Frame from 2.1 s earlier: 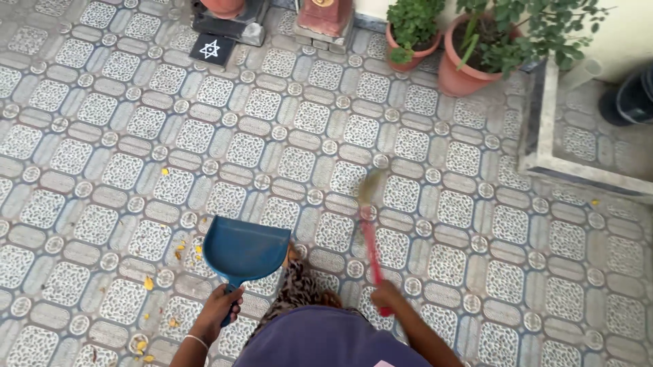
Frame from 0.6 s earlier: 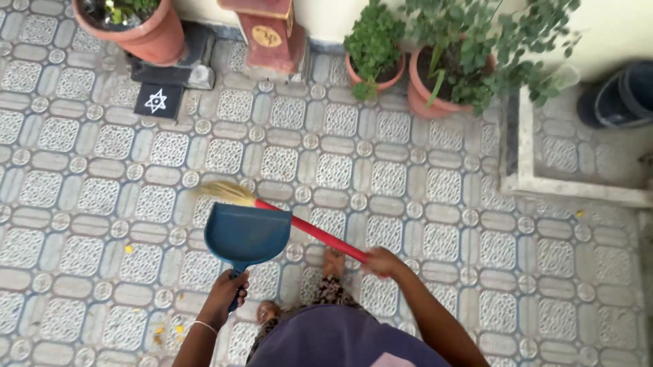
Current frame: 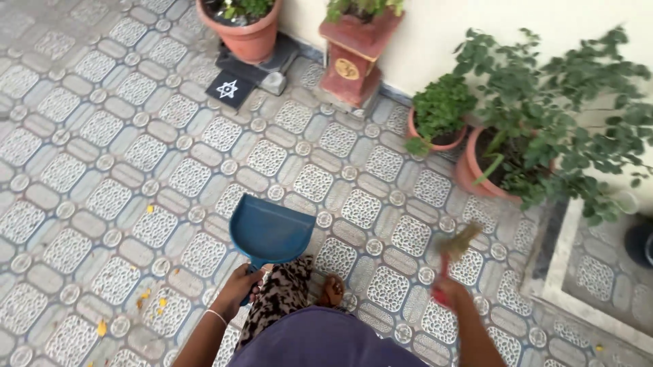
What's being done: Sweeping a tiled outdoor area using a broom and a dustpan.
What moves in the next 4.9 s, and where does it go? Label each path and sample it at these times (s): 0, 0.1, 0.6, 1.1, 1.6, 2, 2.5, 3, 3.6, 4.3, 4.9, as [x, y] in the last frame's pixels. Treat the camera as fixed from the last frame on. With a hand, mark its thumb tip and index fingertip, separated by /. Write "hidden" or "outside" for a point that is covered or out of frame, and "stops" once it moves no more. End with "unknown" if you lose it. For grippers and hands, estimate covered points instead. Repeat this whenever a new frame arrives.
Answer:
blue plastic dustpan: [270, 232] [256, 234] [234, 195] [209, 179] [219, 158] [235, 149] [238, 165] [231, 155] [226, 169] [216, 182] [216, 173]
grass broom with red handle: [446, 263] [410, 235] [304, 176] [348, 156] [296, 124] [335, 61] [332, 69] [322, 68] [338, 104] [315, 89] [328, 71]
left hand: [262, 272]/[259, 275] [255, 270]/[251, 274] [233, 226]/[230, 230] [213, 210]/[212, 214] [232, 184]/[231, 191] [253, 172]/[255, 178] [260, 187]/[261, 190] [253, 180]/[254, 184] [248, 192]/[249, 194] [240, 203]/[241, 207] [241, 197]/[242, 199]
right hand: [424, 285]/[425, 289] [392, 276]/[393, 278] [365, 233]/[374, 236] [345, 192]/[348, 197] [378, 142]/[382, 140] [368, 90]/[371, 93] [372, 77]/[381, 77] [354, 86]/[357, 83] [380, 133]/[385, 135] [352, 111]/[354, 115] [394, 66]/[400, 67]

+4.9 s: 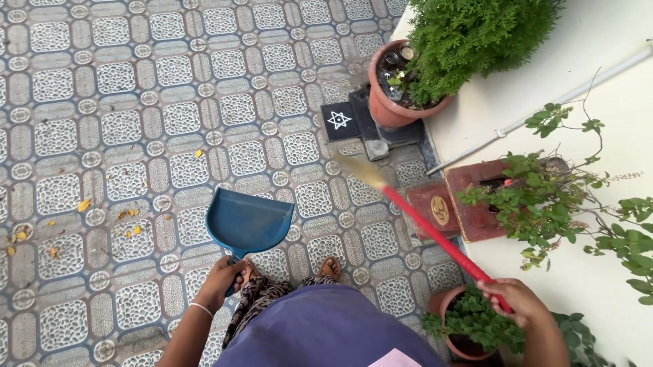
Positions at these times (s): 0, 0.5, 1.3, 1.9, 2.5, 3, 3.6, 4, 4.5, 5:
blue plastic dustpan: [248, 222] [227, 226] [160, 236] [195, 280] [201, 364] outside outside outside outside outside
grass broom with red handle: [418, 220] [355, 210] [275, 202] [304, 185] [211, 230] [223, 256] [148, 293] [166, 307] [95, 204] [100, 314]
left hand: [245, 262]/[244, 264] [226, 267]/[225, 268] [174, 274]/[171, 278] [226, 297]/[226, 300] [241, 358]/[245, 362] outside outside outside outside outside
right hand: [476, 283]/[481, 289] [365, 241]/[368, 240] [279, 224]/[287, 229] [346, 196]/[350, 192] [303, 208]/[305, 199] [271, 205]/[276, 196] [228, 242]/[230, 231] [210, 246]/[213, 236] [162, 212]/[182, 203] [140, 249]/[145, 237]

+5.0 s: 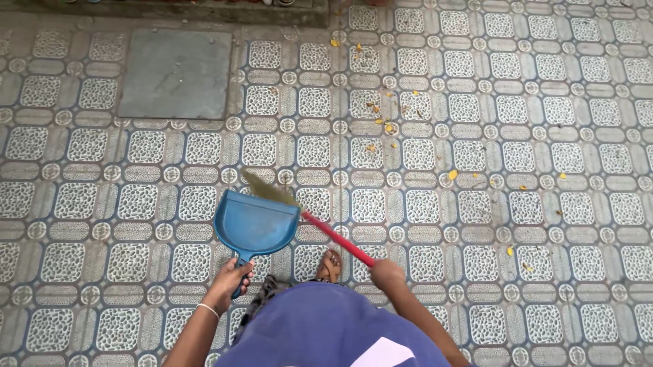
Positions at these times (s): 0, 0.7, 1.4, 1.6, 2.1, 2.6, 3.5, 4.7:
blue plastic dustpan: [255, 224] [263, 203] [227, 160] [229, 143] [231, 129] [241, 118] [257, 94] [231, 29]
grass broom with red handle: [321, 226] [382, 194] [371, 174] [401, 174] [288, 153] [372, 137] [307, 102] [269, 39]
left hand: [253, 263]/[249, 265] [260, 238]/[256, 240] [223, 191]/[220, 194] [224, 176]/[222, 178] [227, 159]/[225, 161] [238, 149]/[236, 151] [259, 121]/[254, 126] [230, 54]/[227, 58]
right hand: [370, 271]/[379, 274] [395, 278]/[403, 288] [383, 226]/[387, 241] [384, 211]/[385, 224] [325, 192]/[335, 194] [376, 181]/[380, 195] [357, 125]/[367, 130] [307, 68]/[316, 70]

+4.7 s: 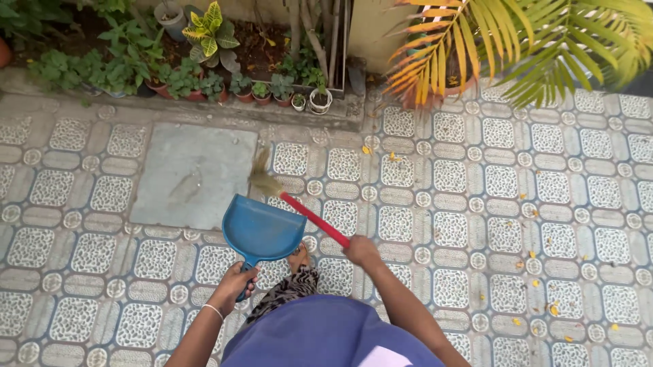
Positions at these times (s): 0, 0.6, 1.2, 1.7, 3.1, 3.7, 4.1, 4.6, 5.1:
blue plastic dustpan: [262, 230] [278, 192] [317, 160] [314, 167] [306, 161] [314, 130] [298, 116] [297, 119] [327, 112]
grass broom with red handle: [302, 209] [409, 211] [387, 104] [399, 114] [423, 126] [406, 128] [393, 110] [391, 158] [415, 181]
left hand: [259, 269]/[255, 270] [267, 225]/[262, 226] [309, 195]/[304, 199] [308, 201]/[305, 204] [305, 192]/[302, 195] [307, 160]/[302, 164] [289, 147]/[284, 149] [279, 146]/[274, 148] [305, 137]/[302, 136]
right hand: [343, 252]/[353, 249] [384, 254]/[381, 262] [397, 159]/[400, 155] [405, 136]/[403, 137] [427, 133]/[430, 139] [416, 147]/[420, 154] [404, 149]/[404, 159] [378, 175]/[372, 180] [417, 221]/[414, 234]

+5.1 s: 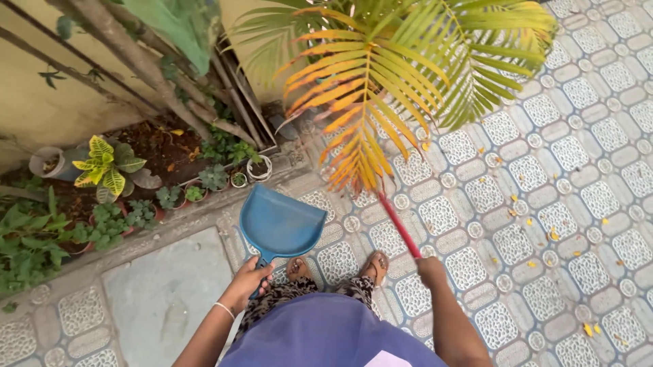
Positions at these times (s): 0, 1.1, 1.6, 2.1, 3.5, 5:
blue plastic dustpan: [281, 223] [312, 224] [289, 228] [255, 249] [255, 234] [291, 225]
grass broom with red handle: [393, 215] [460, 209] [395, 192] [357, 158] [333, 169] [367, 243]
left hand: [274, 265]/[270, 263] [308, 261]/[304, 262] [292, 267]/[290, 268] [260, 287]/[257, 291] [253, 275]/[249, 278] [283, 265]/[281, 265]
right hand: [415, 256]/[419, 268] [452, 264]/[457, 278] [405, 198]/[405, 209] [386, 175]/[395, 171] [368, 200]/[376, 203] [409, 303]/[421, 308]

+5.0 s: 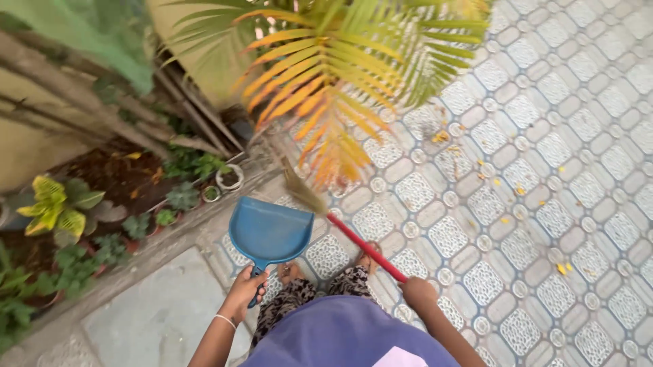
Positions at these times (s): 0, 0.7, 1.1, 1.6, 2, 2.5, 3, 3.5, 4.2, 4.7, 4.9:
blue plastic dustpan: [269, 231] [342, 212] [364, 205] [380, 187] [388, 166] [423, 141] [414, 131] [441, 127] [455, 116] [466, 103] [467, 107]
grass broom with red handle: [349, 233] [398, 258] [473, 245] [416, 219] [469, 195] [455, 162] [485, 157] [470, 139] [543, 129] [464, 155] [470, 148]
left hand: [268, 273]/[266, 273] [335, 246]/[330, 246] [356, 236]/[352, 235] [371, 217]/[365, 217] [380, 192]/[374, 193] [410, 163]/[406, 165] [412, 154]/[406, 157] [443, 153]/[439, 156] [458, 143]/[454, 147] [466, 130]/[461, 134] [467, 133]/[465, 137]
right hand: [398, 283]/[410, 285] [459, 323]/[463, 321] [498, 313]/[504, 319] [452, 275]/[457, 278] [484, 246]/[488, 259] [482, 233]/[487, 240] [511, 208]/[516, 219] [519, 203]/[522, 203] [545, 167]/[548, 185] [511, 181]/[516, 180] [527, 177]/[534, 179]

